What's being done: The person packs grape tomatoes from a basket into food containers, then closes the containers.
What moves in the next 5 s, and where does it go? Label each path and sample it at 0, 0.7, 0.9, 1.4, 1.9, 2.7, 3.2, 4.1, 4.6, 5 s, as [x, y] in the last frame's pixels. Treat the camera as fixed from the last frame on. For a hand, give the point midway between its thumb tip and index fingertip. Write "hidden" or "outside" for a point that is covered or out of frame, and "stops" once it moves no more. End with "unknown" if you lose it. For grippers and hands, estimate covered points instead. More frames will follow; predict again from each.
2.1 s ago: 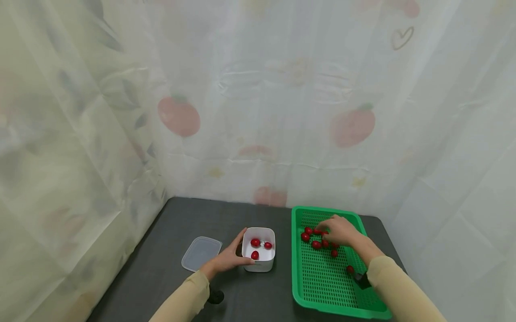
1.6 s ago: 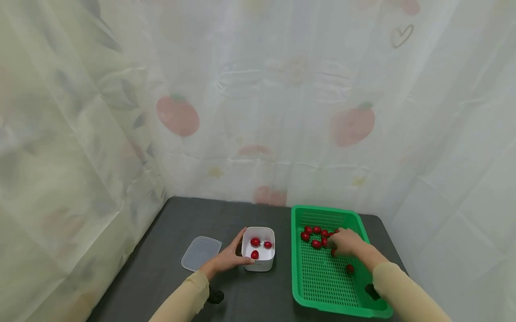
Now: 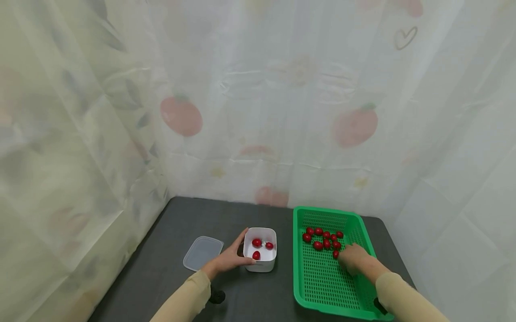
red grape tomato: hidden hidden hidden [343, 260] [326, 238] [293, 222] [281, 223] [266, 236] [267, 241] [268, 242]
right hand: [347, 269] [348, 271] [348, 271] [337, 262] [320, 239] [287, 226] [274, 227] [261, 239] [262, 246] [262, 248]

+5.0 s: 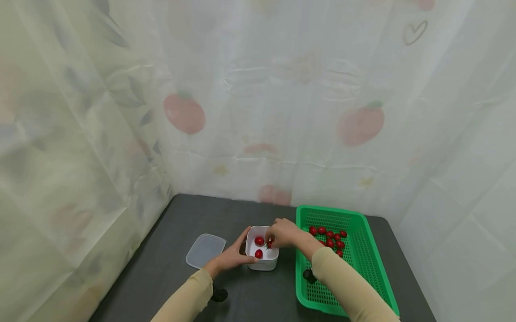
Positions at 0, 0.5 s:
red grape tomato: [270, 241] [266, 250]

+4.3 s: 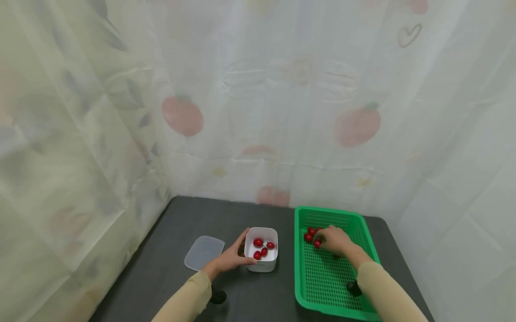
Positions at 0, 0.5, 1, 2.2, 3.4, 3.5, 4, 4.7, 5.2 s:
red grape tomato: [318, 244] [312, 235] [295, 229] [268, 236] [271, 252] stops
right hand: [313, 244] [307, 235] [290, 229] [263, 237] [265, 242] [268, 238] [292, 225] [320, 239] [332, 252]

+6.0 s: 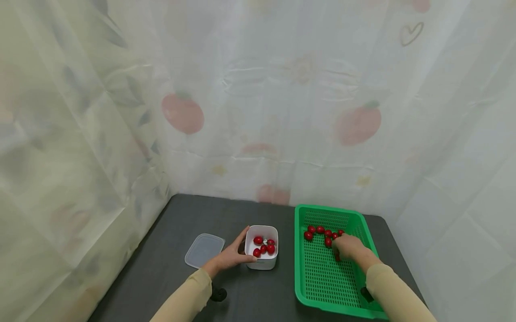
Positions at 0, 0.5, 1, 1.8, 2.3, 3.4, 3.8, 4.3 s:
red grape tomato: [337, 255] [336, 255] [334, 255] [304, 231] [284, 228] [267, 241] [266, 243] hidden
right hand: [335, 258] [334, 260] [331, 261] [298, 235] [278, 231] [261, 242] [261, 246] unknown

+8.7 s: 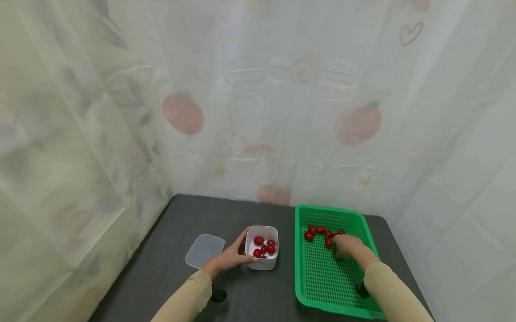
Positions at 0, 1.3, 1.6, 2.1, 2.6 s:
red grape tomato: [335, 250] [290, 229] [281, 227] [268, 228] hidden
right hand: [332, 256] [284, 228] [274, 228] [261, 229] unknown

